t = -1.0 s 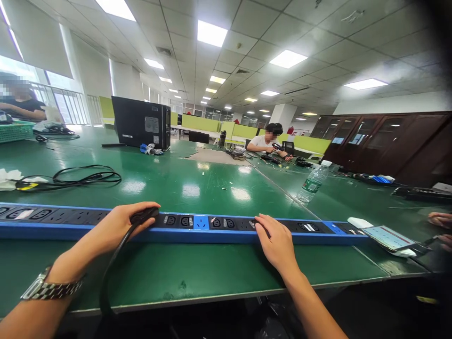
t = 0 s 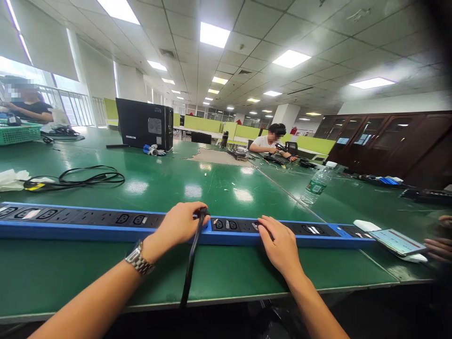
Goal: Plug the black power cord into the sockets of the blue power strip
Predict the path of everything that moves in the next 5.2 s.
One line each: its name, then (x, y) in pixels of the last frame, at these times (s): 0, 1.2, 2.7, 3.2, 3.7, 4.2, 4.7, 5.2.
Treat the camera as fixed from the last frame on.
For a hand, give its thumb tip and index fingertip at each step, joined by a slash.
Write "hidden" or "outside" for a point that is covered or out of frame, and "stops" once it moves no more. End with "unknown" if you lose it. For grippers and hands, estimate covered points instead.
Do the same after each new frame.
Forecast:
thick black power cord with plug: (202, 213) (214, 199) (246, 200) (152, 209) (154, 219) (151, 216) (204, 213) (205, 221)
left hand: (207, 215)/(208, 212) (223, 204)/(221, 196) (247, 203)/(244, 197) (160, 210)/(159, 207) (162, 223)/(163, 213) (160, 215)/(160, 204) (209, 215)/(208, 213) (209, 223)/(212, 214)

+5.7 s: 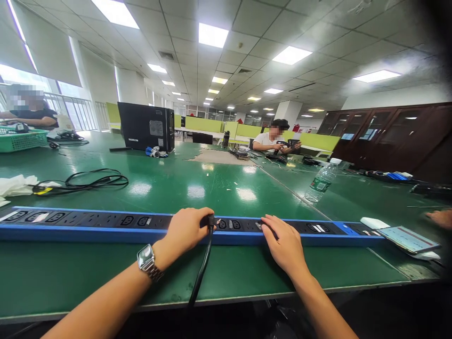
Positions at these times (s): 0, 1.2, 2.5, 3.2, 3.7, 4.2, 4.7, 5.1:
thick black power cord with plug: (210, 221) (257, 225) (154, 212) (193, 208) (205, 217) (210, 222) stops
left hand: (212, 222)/(213, 215) (253, 227)/(253, 221) (164, 216)/(164, 212) (203, 209)/(201, 207) (214, 221)/(211, 217) (216, 225)/(213, 213) (219, 225)/(207, 221) (221, 234)/(202, 223)
right hand: (263, 226)/(259, 221) (263, 226)/(259, 220) (264, 226)/(259, 221) (264, 226)/(259, 221) (264, 226)/(259, 220) (264, 226)/(259, 220) (263, 226)/(259, 221) (253, 231)/(254, 220)

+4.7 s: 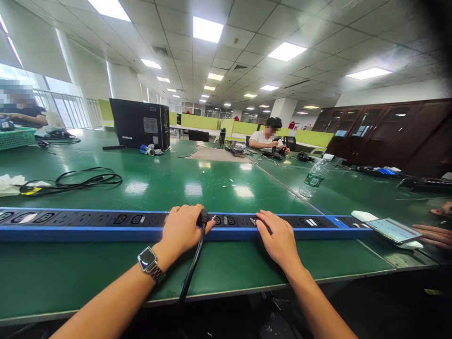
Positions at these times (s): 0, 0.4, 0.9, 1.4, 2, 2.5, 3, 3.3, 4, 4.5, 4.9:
thick black power cord with plug: (203, 218) (204, 217) (207, 218) (208, 218) (209, 218) (208, 218) (209, 217) (212, 214) (230, 214) (277, 211) (276, 214)
left hand: (214, 221)/(202, 217) (216, 230)/(197, 220) (219, 230)/(198, 221) (197, 227)/(203, 219) (201, 238)/(203, 219) stops
right hand: (258, 221)/(254, 216) (248, 226)/(249, 216) (239, 234)/(244, 215) unknown

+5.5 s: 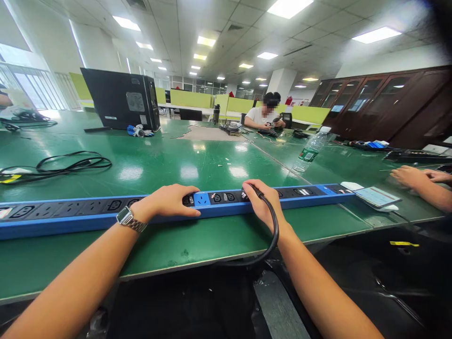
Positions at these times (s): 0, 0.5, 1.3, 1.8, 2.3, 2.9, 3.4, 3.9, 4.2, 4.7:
thick black power cord with plug: (251, 190) (250, 192) (248, 194) (252, 190) (202, 186) (200, 189) (200, 193) (203, 195) (180, 176) (142, 195)
left hand: (200, 214)/(201, 195) (200, 214)/(201, 195) (201, 214)/(201, 195) (210, 207)/(210, 183) (209, 192)/(206, 182) (205, 194)/(200, 191) (206, 200)/(202, 191) (203, 200)/(205, 192) (188, 181)/(187, 173) (151, 198)/(151, 189)
right hand: (245, 185)/(242, 187) (241, 188)/(239, 188) (242, 195)/(247, 191) (242, 189)/(249, 185) (219, 209)/(214, 192) (215, 219)/(212, 213) stops

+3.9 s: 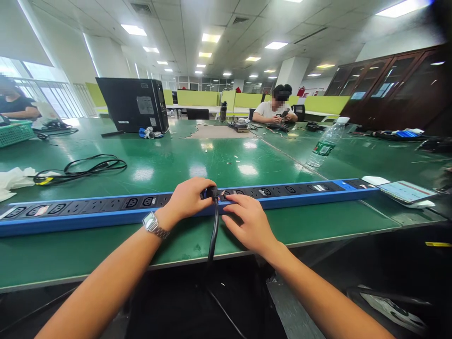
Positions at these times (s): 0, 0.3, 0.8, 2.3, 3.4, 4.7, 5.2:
thick black power cord with plug: (213, 192) (191, 174) (156, 193) (160, 199) (161, 199) (155, 193) (177, 204)
left hand: (213, 197)/(215, 189) (198, 179)/(196, 171) (164, 196)/(163, 188) (167, 204)/(167, 187) (169, 204)/(166, 188) (164, 195)/(161, 191) (182, 208)/(181, 200)

